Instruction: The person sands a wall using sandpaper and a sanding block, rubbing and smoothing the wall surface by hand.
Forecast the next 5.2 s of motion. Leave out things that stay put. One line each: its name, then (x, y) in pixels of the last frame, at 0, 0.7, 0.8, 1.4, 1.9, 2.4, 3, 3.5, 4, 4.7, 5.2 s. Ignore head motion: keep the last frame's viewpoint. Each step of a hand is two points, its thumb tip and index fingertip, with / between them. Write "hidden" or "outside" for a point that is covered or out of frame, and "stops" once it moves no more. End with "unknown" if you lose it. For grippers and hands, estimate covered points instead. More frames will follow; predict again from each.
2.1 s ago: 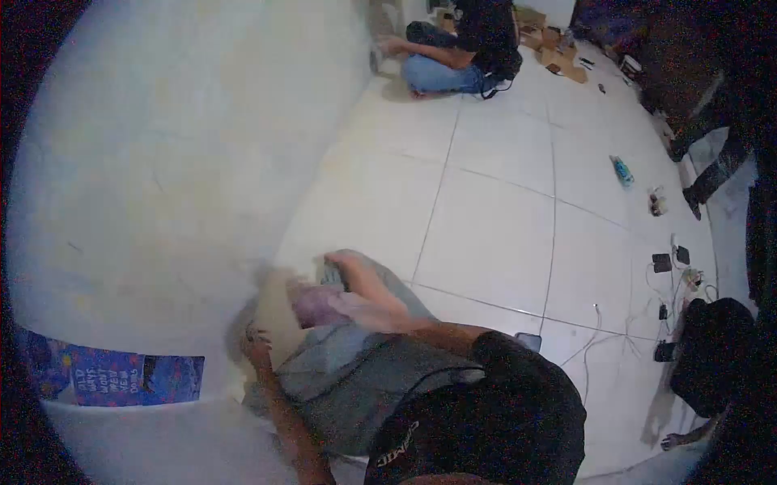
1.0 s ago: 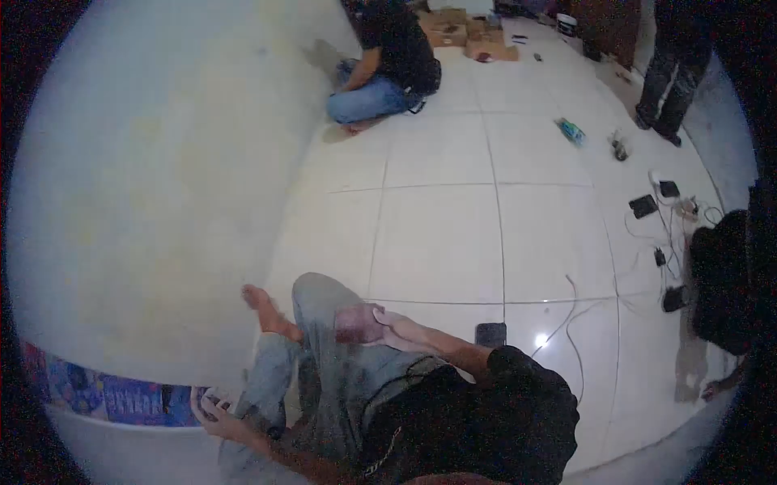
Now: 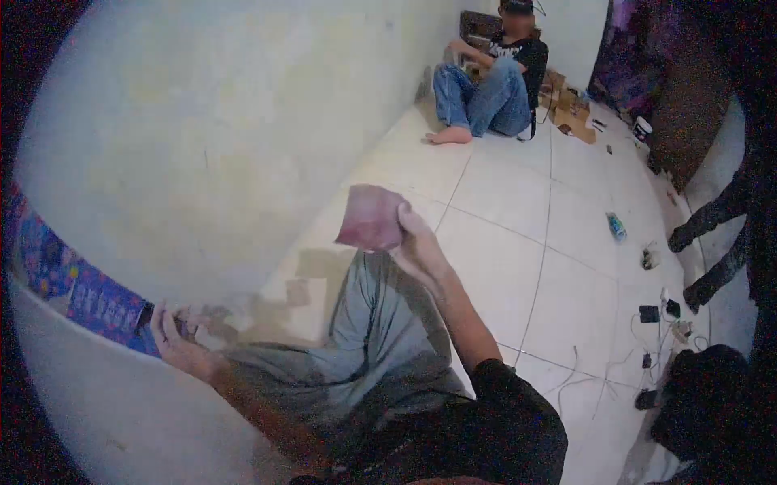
maroon sandpaper piece: (370, 218) (293, 227) (276, 235) (269, 249) (265, 251) (266, 267) (267, 263) (265, 262) (266, 251) (277, 237) (275, 247)
left hand: (167, 309)/(166, 297) (230, 296)/(234, 294) (230, 293)/(234, 291) (226, 293)/(231, 290) (232, 294)/(234, 292) (230, 297)/(233, 296) (232, 296)/(235, 294) (232, 294)/(236, 292) (234, 297)/(236, 296) (231, 302)/(231, 300) (230, 302)/(231, 301)
right hand: (403, 202)/(374, 193) (285, 225)/(288, 231) (273, 234)/(274, 236) (262, 250)/(259, 248) (252, 252)/(263, 238) (255, 274)/(264, 259) (252, 264)/(263, 250) (248, 264)/(263, 249) (254, 251)/(267, 239) (262, 234)/(270, 227) (258, 249)/(271, 239)

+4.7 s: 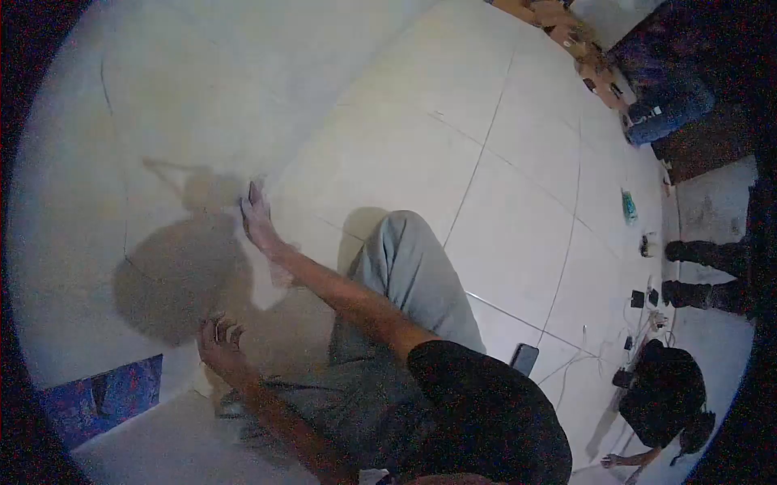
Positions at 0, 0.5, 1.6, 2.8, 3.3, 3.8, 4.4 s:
maroon sandpaper piece: (256, 194) (251, 205) (240, 218) (236, 241) (241, 241) (240, 238) (250, 226)
left hand: (209, 322)/(206, 313) (208, 323)/(205, 313) (216, 318)/(209, 306) (215, 320)/(218, 307) (224, 322)/(221, 310) stops
right hand: (234, 196)/(241, 176) (227, 215)/(243, 191) (220, 238)/(230, 206) (225, 247)/(236, 218) (230, 244)/(238, 217) (232, 251)/(241, 220) (235, 233)/(247, 203)

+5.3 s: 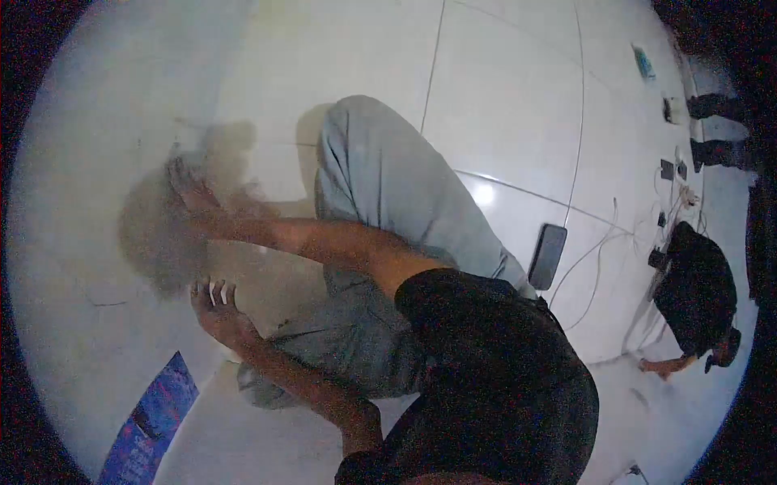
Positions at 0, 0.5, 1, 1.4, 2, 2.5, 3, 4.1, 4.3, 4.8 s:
maroon sandpaper piece: (178, 173) (187, 171) (184, 122) (204, 164) (189, 154) (187, 157) (192, 156) (183, 192) (187, 174) (179, 200)
left hand: (201, 291)/(195, 277) (218, 276)/(213, 263) (202, 269)/(208, 256) (209, 269)/(216, 259) (202, 284)/(205, 276) (210, 283)/(207, 273) (202, 285)/(204, 273) (212, 279)/(214, 270) (212, 279)/(214, 269) (204, 285)/(205, 275)
right hand: (173, 205)/(171, 169) (173, 199)/(170, 169) (159, 145)/(183, 112) (186, 177)/(197, 142) (166, 170)/(182, 133) (170, 171)/(185, 140) (170, 170)/(186, 138) (164, 210)/(176, 163) (165, 193)/(181, 153) (168, 213)/(169, 179)

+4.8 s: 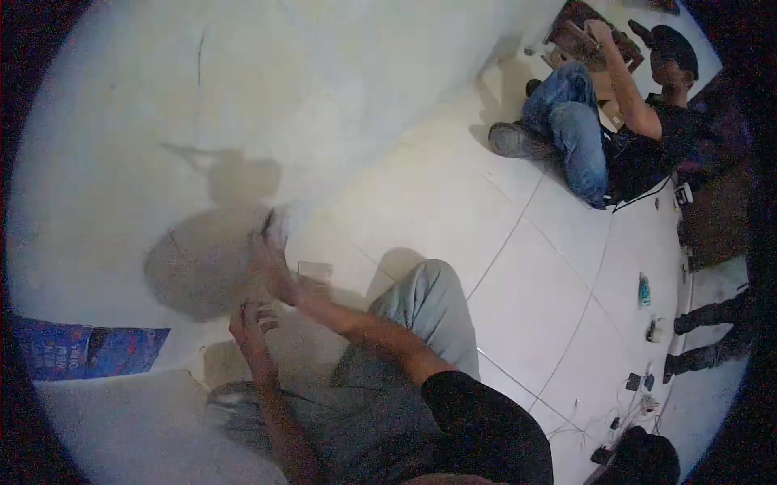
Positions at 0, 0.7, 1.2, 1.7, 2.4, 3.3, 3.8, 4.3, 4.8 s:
maroon sandpaper piece: (276, 226) (280, 211) (298, 197) (310, 187) (270, 227) (312, 199) (309, 207) (285, 231) (301, 284)
left hand: (247, 302)/(249, 295) (245, 295)/(250, 290) (247, 296)/(253, 291) (245, 294)/(252, 289) (252, 294)/(260, 289) (253, 291)/(261, 286) (252, 292)/(261, 285) (252, 293)/(261, 285) (313, 299)/(284, 270)
right hand: (262, 226)/(279, 204) (262, 203)/(286, 185) (279, 194)/(299, 176) (290, 188)/(297, 182) (249, 241)/(263, 220) (288, 203)/(302, 191) (291, 208)/(295, 197) (278, 223)/(283, 211) (292, 279)/(287, 267)

